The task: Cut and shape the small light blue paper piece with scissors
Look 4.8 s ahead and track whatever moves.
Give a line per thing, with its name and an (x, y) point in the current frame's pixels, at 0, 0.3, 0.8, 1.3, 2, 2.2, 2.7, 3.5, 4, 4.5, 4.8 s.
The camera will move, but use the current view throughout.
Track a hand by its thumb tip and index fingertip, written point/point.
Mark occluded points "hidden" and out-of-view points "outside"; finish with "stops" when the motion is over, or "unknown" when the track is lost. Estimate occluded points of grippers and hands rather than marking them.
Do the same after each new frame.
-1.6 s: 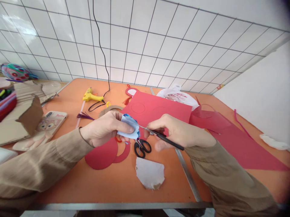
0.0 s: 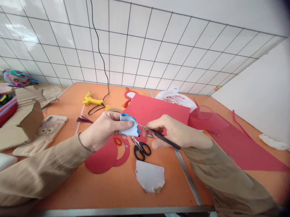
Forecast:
large black-handled scissors: (154, 133) (154, 133) (152, 131) (149, 129) (143, 128) (143, 129) (142, 130) (142, 129) stops
left hand: (136, 124)/(136, 126) (137, 123)/(136, 126) (137, 122)/(135, 125) (136, 119)/(135, 121) (133, 118)/(132, 119) stops
right hand: (147, 149)/(151, 141) (146, 148)/(151, 140) (145, 148)/(149, 141) (144, 146)/(145, 138) (141, 139)/(138, 136) (140, 141)/(137, 136) (139, 141)/(135, 137) (141, 142)/(135, 137) (140, 140)/(137, 137) stops

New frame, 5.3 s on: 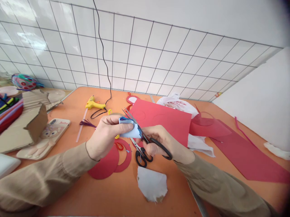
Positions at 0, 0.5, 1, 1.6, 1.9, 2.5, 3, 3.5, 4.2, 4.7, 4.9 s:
small light blue paper piece: (131, 128) (130, 127) (127, 129) (124, 130) (124, 133) (125, 134) (125, 126) (134, 128) (134, 130) (138, 125) (139, 125)
large black-handled scissors: (144, 134) (144, 134) (144, 134) (145, 137) (145, 140) (147, 140) (154, 132) (155, 128) (146, 127) (153, 121) (153, 121)
left hand: (136, 125)/(137, 128) (137, 124)/(135, 126) (133, 126)/(133, 127) (131, 130)/(130, 131) (133, 134)/(131, 134) (135, 135)/(132, 134) (133, 124)/(127, 129) (138, 128)/(138, 125) (140, 131)/(139, 124) (142, 132)/(138, 126) (143, 131)/(136, 129)
right hand: (146, 151)/(140, 145) (145, 148)/(141, 145) (145, 151)/(142, 146) (143, 153)/(142, 150) (142, 159)/(142, 152) (141, 158)/(141, 151) (162, 146)/(148, 143) (136, 141)/(144, 123) (136, 136)/(137, 122) (143, 130)/(142, 118) (144, 129)/(143, 118)

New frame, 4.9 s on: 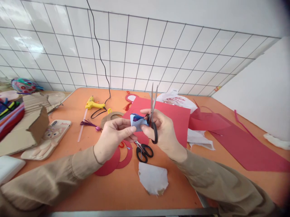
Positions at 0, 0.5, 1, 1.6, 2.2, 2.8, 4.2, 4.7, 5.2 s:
small light blue paper piece: (138, 122) (138, 122) (138, 123) (139, 124) (140, 136) (140, 140) (141, 141) (141, 141) (142, 136)
large black-handled scissors: (151, 118) (151, 118) (151, 118) (150, 118) (147, 125) (146, 127) (152, 120) (148, 118) (148, 115)
left hand: (141, 128)/(135, 126) (137, 126)/(127, 127) (138, 128)/(129, 128) (136, 128)/(133, 131) (137, 136)/(136, 143) (137, 137)/(135, 147) (141, 137)/(136, 141) (138, 138)/(135, 141) (140, 134)/(140, 135)
right hand: (142, 126)/(141, 115) (142, 126)/(141, 114) (142, 127)/(140, 115) (138, 129)/(140, 112) (139, 133)/(133, 119) (141, 134)/(133, 124) (143, 133)/(138, 121) (142, 133)/(137, 120) (141, 128)/(136, 116)

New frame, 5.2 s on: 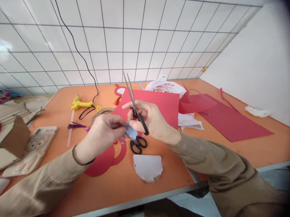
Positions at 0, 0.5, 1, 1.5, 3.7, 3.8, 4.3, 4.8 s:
small light blue paper piece: (131, 131) (132, 136) (130, 135) (127, 125) (122, 122) stops
large black-handled scissors: (135, 108) (135, 108) (136, 104) (134, 111) (141, 122) stops
left hand: (129, 129)/(129, 131) (133, 129)/(129, 136) (133, 131)/(128, 135) (128, 122)/(124, 128) (128, 121)/(127, 120) (127, 121)/(126, 121) stops
right hand: (130, 123)/(122, 111) (131, 124)/(123, 112) (128, 123)/(124, 109) (131, 127)/(125, 114) (140, 139)/(145, 130) (140, 139)/(147, 129) (138, 139)/(147, 129) (141, 141)/(147, 130)

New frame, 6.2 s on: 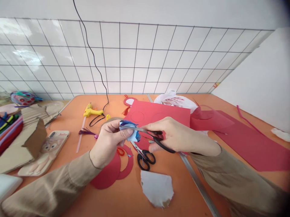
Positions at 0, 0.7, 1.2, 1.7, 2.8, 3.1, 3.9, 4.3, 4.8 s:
small light blue paper piece: (130, 131) (128, 128) (126, 128) (125, 127) (125, 133) (126, 134) stops
large black-handled scissors: hidden (144, 132) (139, 135) (140, 133) (150, 138) (151, 138) (152, 137) stops
left hand: (136, 129)/(132, 132) (131, 124)/(127, 132) (131, 124)/(126, 130) (130, 122)/(124, 132) (134, 130)/(128, 135) (136, 130)/(129, 136) (136, 131)/(131, 135) (135, 133)/(131, 136) (135, 135)/(128, 139)

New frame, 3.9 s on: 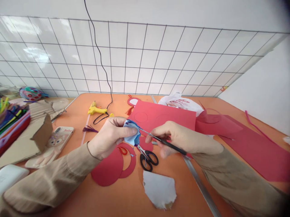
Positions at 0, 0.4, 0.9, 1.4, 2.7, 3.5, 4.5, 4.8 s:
left hand: (142, 131)/(137, 134) (141, 132)/(137, 135) (140, 134)/(133, 138) (139, 134)/(131, 139) (140, 137)/(132, 142) (139, 136)/(134, 141) (138, 130)/(131, 137) (139, 126)/(132, 136)
right hand: (158, 163)/(147, 146) (160, 164)/(149, 147) (158, 162)/(151, 147) (157, 162)/(151, 150) (155, 165)/(149, 151) (153, 163)/(151, 149) (155, 163)/(149, 146) (150, 154)/(148, 145)

